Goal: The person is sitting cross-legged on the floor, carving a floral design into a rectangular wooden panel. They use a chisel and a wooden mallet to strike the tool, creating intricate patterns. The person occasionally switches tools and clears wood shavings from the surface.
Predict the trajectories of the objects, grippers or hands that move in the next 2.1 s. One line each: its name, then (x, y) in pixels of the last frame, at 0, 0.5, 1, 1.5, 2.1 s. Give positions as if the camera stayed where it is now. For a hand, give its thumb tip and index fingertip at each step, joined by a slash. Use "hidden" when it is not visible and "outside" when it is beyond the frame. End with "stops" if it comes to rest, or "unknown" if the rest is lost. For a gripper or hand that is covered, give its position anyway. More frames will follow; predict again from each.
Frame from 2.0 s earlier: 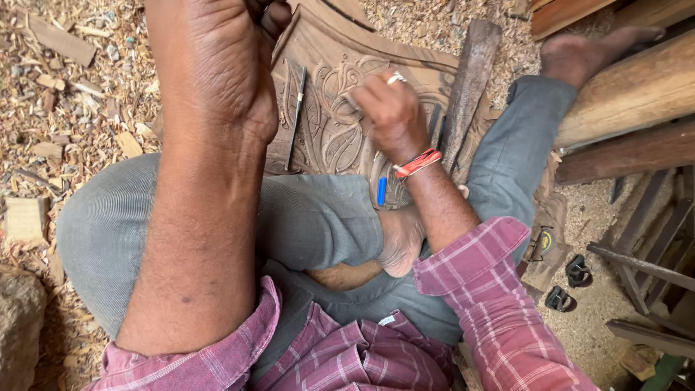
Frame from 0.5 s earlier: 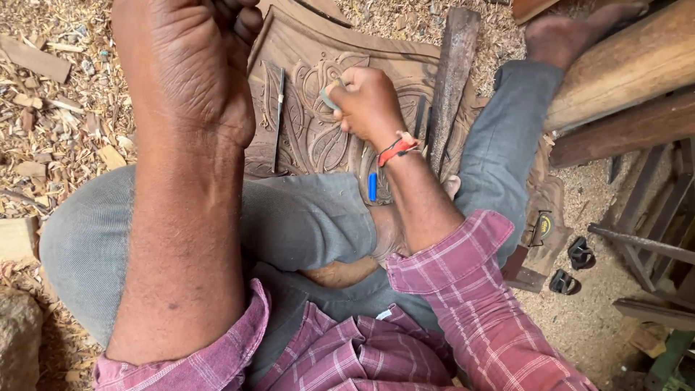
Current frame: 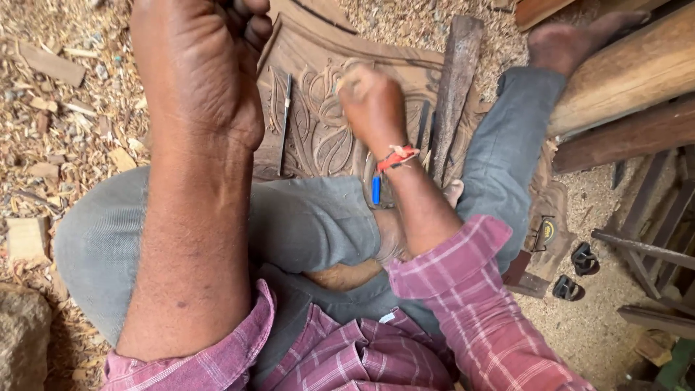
right hand: (343, 85)/(344, 86) (358, 72)/(344, 64) (362, 70)/(348, 62) (359, 94)/(354, 85) (365, 80)/(353, 73)

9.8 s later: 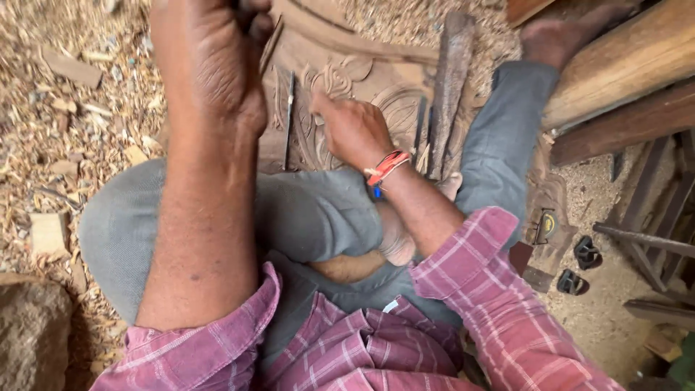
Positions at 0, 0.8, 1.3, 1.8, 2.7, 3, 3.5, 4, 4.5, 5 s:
grey-green folded sandpaper piece: (318, 118) (382, 175) (413, 160) (408, 151) (398, 102) stops
reddish-brown sandpaper piece: hidden hidden hidden (393, 172) (360, 125) (314, 97) (313, 51) (292, 36) (313, 79) (303, 43)
left hand: outside (288, 103)/(261, 88) (280, 102)/(247, 94) (270, 114)/(247, 115) outside/(297, 2) outside outside outside outside outside
right hand: (329, 117)/(320, 104) (380, 172)/(378, 166) (412, 152)/(412, 148) (413, 151)/(421, 139) (363, 129)/(359, 113) (332, 105)/(322, 92) (321, 80)/(313, 49) (318, 94)/(300, 53) (323, 104)/(315, 74) (320, 89)/(307, 64)

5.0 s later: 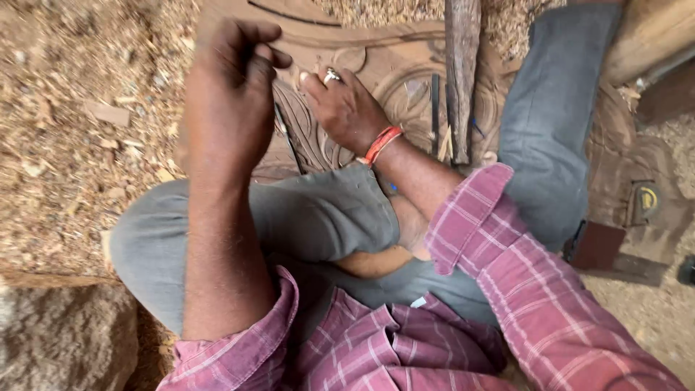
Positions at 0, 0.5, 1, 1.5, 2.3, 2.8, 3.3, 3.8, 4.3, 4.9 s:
reddish-brown sandpaper piece: (303, 79) (314, 101) (310, 105) (375, 151) (261, 77) hidden hidden hidden hidden hidden
left hand: (268, 49)/(274, 37) (270, 47)/(276, 35) (300, 63)/(302, 57) (346, 146)/(349, 134) (270, 80)/(252, 87) (273, 83)/(253, 92) (275, 97)/(254, 99) (267, 79)/(242, 79) (274, 96)/(245, 90) (320, 95)/(306, 93)
right hand: (332, 111)/(315, 94) (340, 121)/(331, 112) (339, 137)/(339, 133) (383, 147)/(378, 142) (393, 125)/(384, 120) (383, 140)/(377, 133) (391, 136)/(383, 129) stops

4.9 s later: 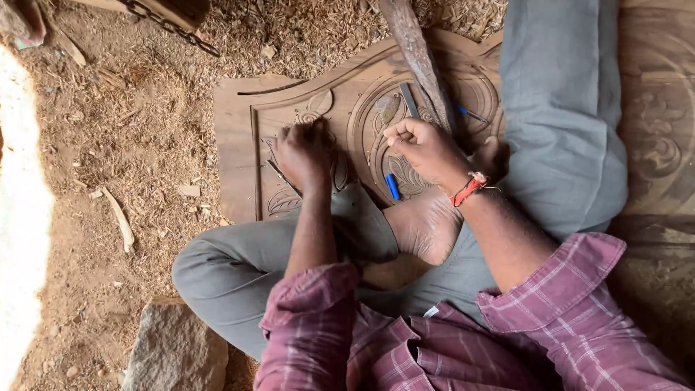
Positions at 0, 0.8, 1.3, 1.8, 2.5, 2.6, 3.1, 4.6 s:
left hand: (320, 129)/(309, 132) (321, 130)/(306, 140) (319, 124)/(291, 132) (321, 123)/(303, 130) (311, 130)/(301, 141) (305, 123)/(294, 135) (304, 130)/(288, 140) (282, 166)/(270, 171)
right hand: (388, 140)/(385, 135) (386, 143)/(383, 138) (382, 153)/(381, 147) (385, 157)/(384, 150) (387, 164)/(387, 157) (387, 166)/(387, 159) (385, 163)/(386, 153) (403, 135)/(402, 123)

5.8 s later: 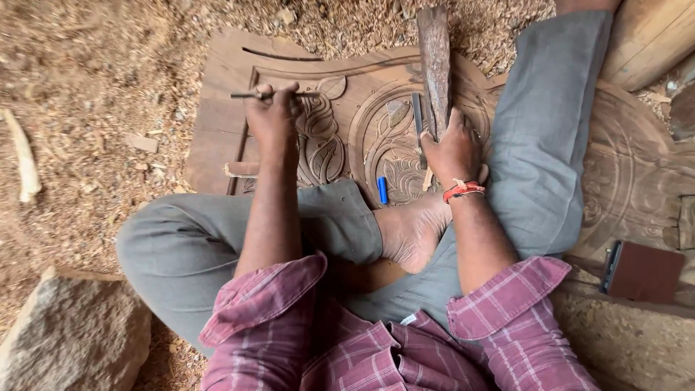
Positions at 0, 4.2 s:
left hand: (282, 88)/(273, 85) (314, 75)/(311, 72)

